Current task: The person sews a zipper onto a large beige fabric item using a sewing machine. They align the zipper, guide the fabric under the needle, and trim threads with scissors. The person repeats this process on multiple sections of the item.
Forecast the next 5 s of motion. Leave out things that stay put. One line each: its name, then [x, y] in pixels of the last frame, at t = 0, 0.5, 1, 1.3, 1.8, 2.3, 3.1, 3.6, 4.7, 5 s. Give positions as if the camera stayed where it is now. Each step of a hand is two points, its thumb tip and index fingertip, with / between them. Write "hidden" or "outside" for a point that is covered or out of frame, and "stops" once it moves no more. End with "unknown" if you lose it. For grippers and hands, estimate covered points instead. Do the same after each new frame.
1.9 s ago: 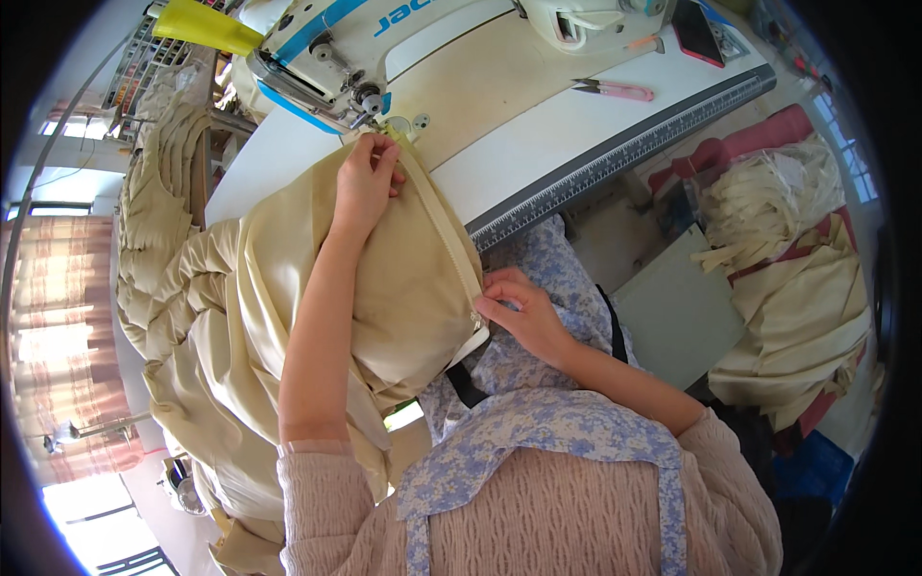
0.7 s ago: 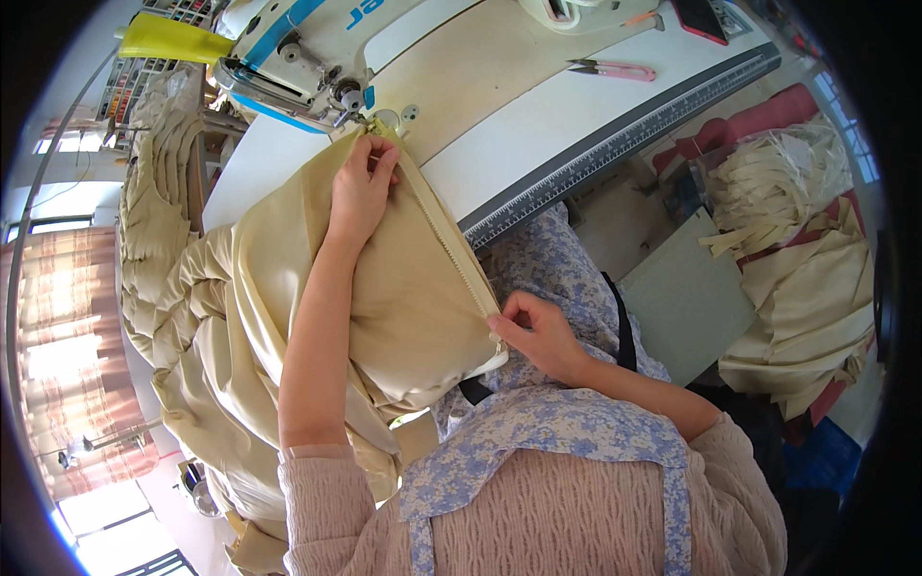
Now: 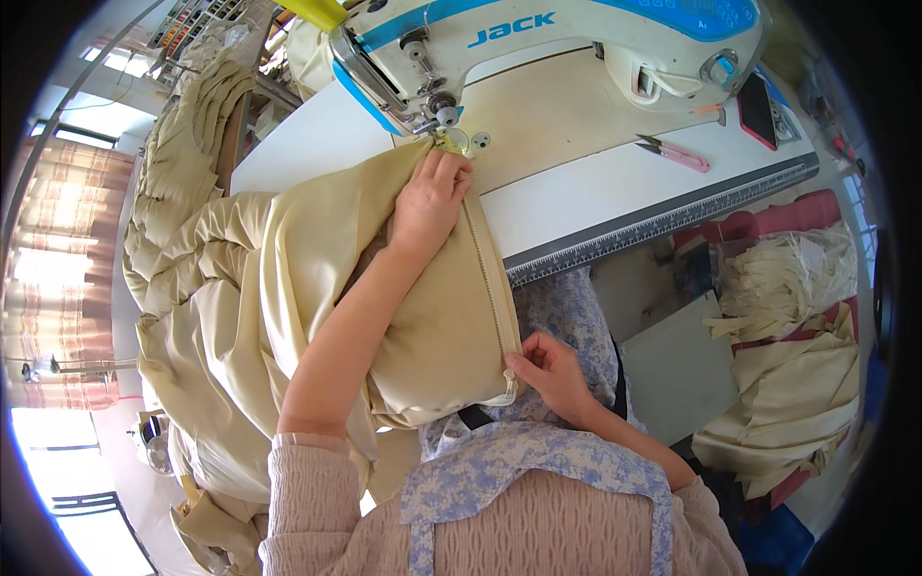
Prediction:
large beige padded fabric cover: [295, 295] [302, 292] [301, 289] [306, 296] [312, 299] [308, 296] [318, 284] [311, 279] [291, 326] [291, 326]
long beige zipper: [488, 266] [496, 274] [496, 276] [499, 278] [507, 265] [513, 242] [510, 244] [511, 244] [503, 206] [503, 206]
left hand: [467, 181]/[462, 171] [484, 238]/[467, 199] [485, 237]/[466, 196] [483, 237]/[467, 196] [488, 236]/[468, 194] [496, 240]/[475, 196] [479, 214]/[455, 172] [476, 208]/[454, 168] [396, 301]/[397, 272] [365, 466]/[379, 461]
right hand: [507, 358]/[514, 362] [509, 360]/[518, 364] [508, 359]/[516, 366] [511, 358]/[519, 365] [516, 356]/[522, 363] [493, 173]/[500, 165] [480, 142]/[483, 134] [480, 138]/[478, 127] [516, 165]/[510, 167] [545, 329]/[531, 292]

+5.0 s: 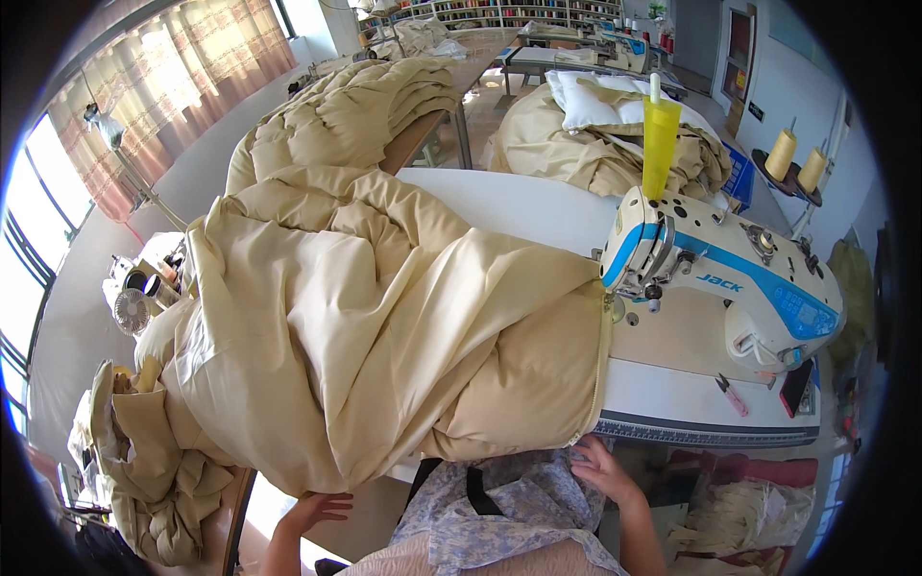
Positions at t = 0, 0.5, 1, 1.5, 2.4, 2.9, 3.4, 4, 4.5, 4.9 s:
large beige padded fabric cover: [367, 331] [377, 334] [448, 283] [445, 289] [453, 301] [452, 305] [448, 287] [455, 288] [457, 285] [447, 266]
long beige zipper: [601, 367] [591, 399] [589, 404] [578, 414] [594, 385] [602, 395] [603, 371] [602, 373] [605, 365] [597, 361]
left hand: [332, 483]/[341, 485] [131, 253]/[133, 246] [549, 415]/[576, 391] [570, 381]/[599, 365] [577, 364]/[602, 354] [572, 392]/[596, 380] [579, 361]/[597, 348] [563, 383]/[594, 367] [579, 374]/[596, 363] [577, 341]/[598, 333]
right hand: [571, 470]/[574, 438] [523, 469]/[519, 479] [543, 476]/[540, 485] [573, 467]/[578, 457] [570, 441]/[571, 425] [573, 451]/[574, 439] [581, 414]/[583, 404] [577, 422]/[579, 417] [584, 420]/[584, 409] [590, 378]/[586, 372]

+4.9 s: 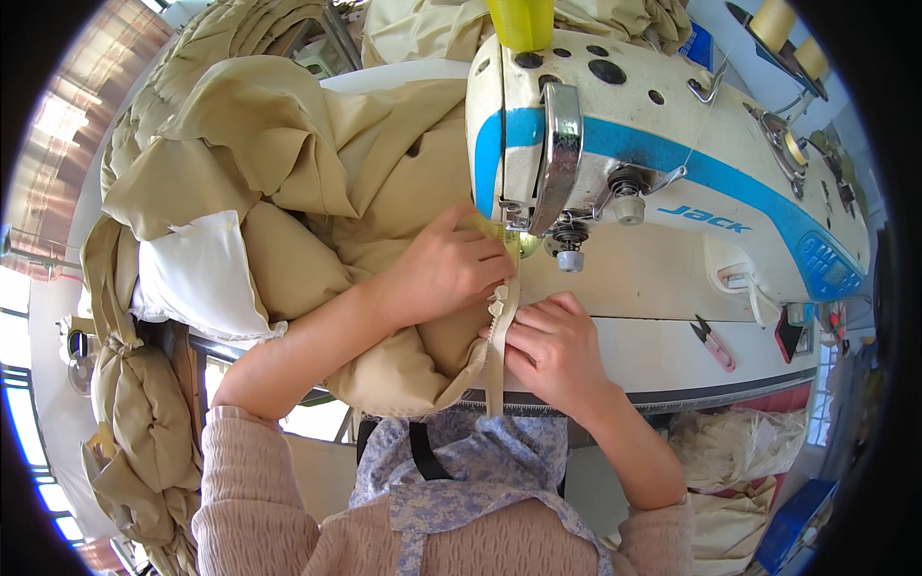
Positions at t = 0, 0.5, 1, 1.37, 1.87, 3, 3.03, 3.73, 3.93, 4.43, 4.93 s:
large beige padded fabric cover: [303, 216] [282, 238] [255, 251] [274, 241] [273, 264] [268, 270] [269, 268] [270, 261] [272, 259] [276, 256] [272, 263]
long beige zipper: [500, 324] [511, 320] [511, 320] [511, 320] [515, 308] [516, 341] [518, 340] [505, 309] stops
left hand: [478, 285]/[503, 271] [322, 272]/[310, 250] [407, 318]/[411, 267] [364, 271]/[363, 233] [467, 333]/[480, 288] [496, 268]/[496, 258] [495, 268]/[495, 259] [490, 264]/[482, 263] [488, 257]/[480, 257] [490, 219]/[484, 216] [482, 236]/[481, 221]
right hand: [497, 341]/[490, 335] [461, 420]/[428, 383] [397, 498]/[393, 473] [407, 484]/[397, 454] [527, 293]/[551, 290] [522, 337]/[519, 321] [523, 337]/[520, 320] [502, 359]/[507, 318] stops

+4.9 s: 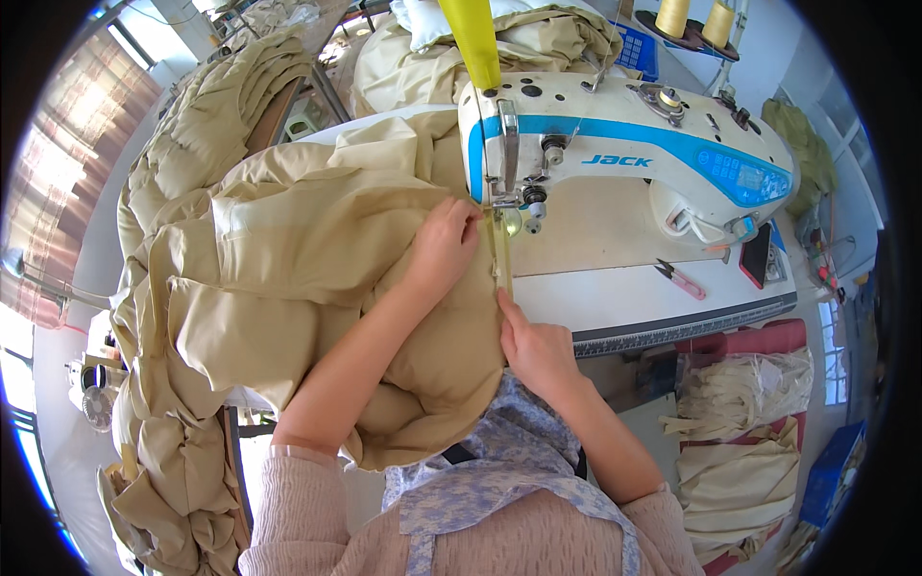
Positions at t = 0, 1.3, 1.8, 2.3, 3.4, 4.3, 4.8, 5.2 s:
large beige padded fabric cover: [310, 266] [311, 271] [307, 276] [307, 284] [301, 286] [315, 295] [327, 281] [335, 272]
long beige zipper: [501, 266] [502, 266] [502, 266] [502, 265] [498, 264] [495, 338] [475, 322] [508, 318]
left hand: [475, 231]/[473, 220] [482, 263]/[477, 261] [481, 218]/[474, 222] [482, 222]/[476, 222] [481, 202]/[476, 196] [470, 319]/[504, 279] [464, 294]/[468, 267] [489, 328]/[494, 313]
right hand: [504, 326]/[504, 292] [503, 324]/[505, 288] [501, 325]/[502, 290] [503, 326]/[504, 291] [503, 324]/[502, 291] [509, 406]/[484, 402] [488, 371]/[474, 351] [507, 366]/[494, 355]

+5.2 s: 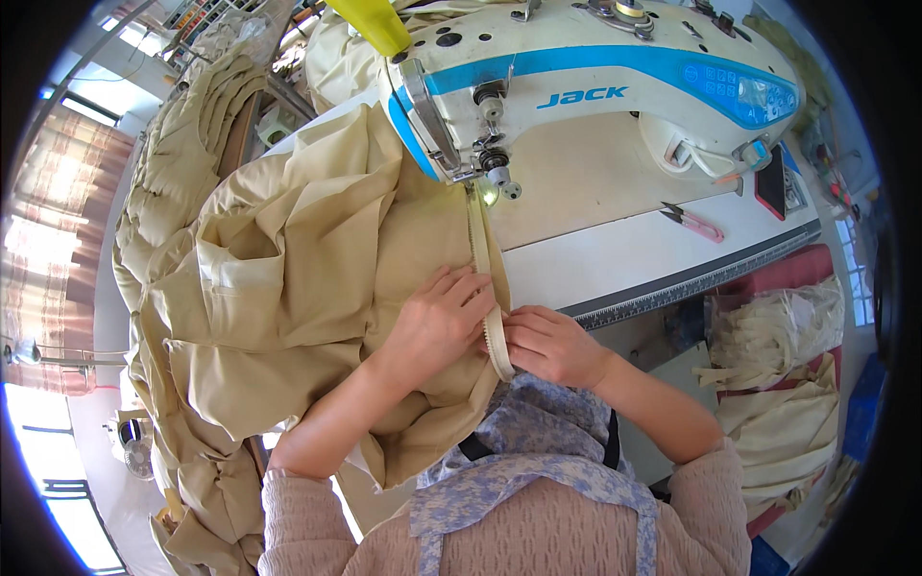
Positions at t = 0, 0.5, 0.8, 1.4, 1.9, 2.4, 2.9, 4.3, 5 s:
large beige padded fabric cover: [310, 288] [309, 286] [314, 288] [309, 290] [306, 295] [313, 289] [306, 271] [307, 278] [265, 312]
long beige zipper: [491, 310] [486, 303] [481, 304] [479, 296] [491, 300] [500, 293] [492, 271] [509, 299] [509, 299]
left hand: [485, 313]/[487, 296] [488, 311]/[482, 296] [487, 312]/[483, 296] [480, 293]/[484, 277] [474, 319]/[485, 299] [477, 317]/[497, 296] [471, 264]/[487, 246] [408, 392]/[407, 365] unknown
right hand: [512, 350]/[494, 342] [509, 359]/[492, 346] [508, 355]/[492, 345] [509, 345]/[499, 337] [515, 366]/[511, 358] [510, 364]/[500, 358] [498, 312]/[482, 303] [466, 427]/[444, 421] unknown

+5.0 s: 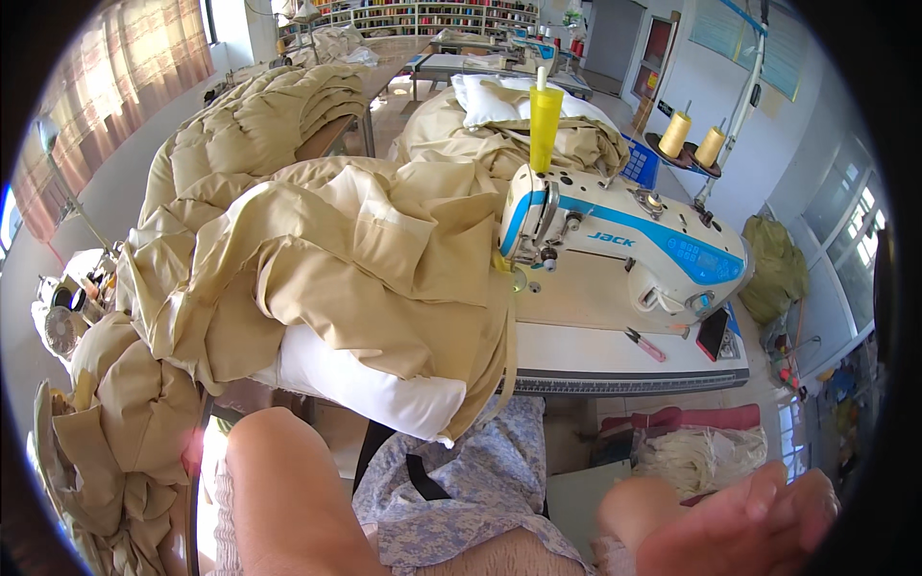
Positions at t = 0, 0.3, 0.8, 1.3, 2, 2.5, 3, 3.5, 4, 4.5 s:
large beige padded fabric cover: [339, 288] [339, 288] [339, 288] [339, 288] [362, 294] [378, 282] [406, 275] [415, 271] [414, 267] [415, 249]
long beige zipper: [510, 346] [510, 346] [510, 346] [510, 346] [510, 346] [517, 369] [490, 353] [504, 355] [509, 350] [503, 336]
left hand: [547, 573]/[690, 485] [566, 566]/[673, 485] [550, 568]/[631, 499] [511, 404]/[542, 358] [438, 354]/[438, 316] [491, 363]/[514, 331] [482, 317]/[502, 302] [480, 350]/[501, 339] [488, 350]/[506, 336] [487, 329]/[506, 314]

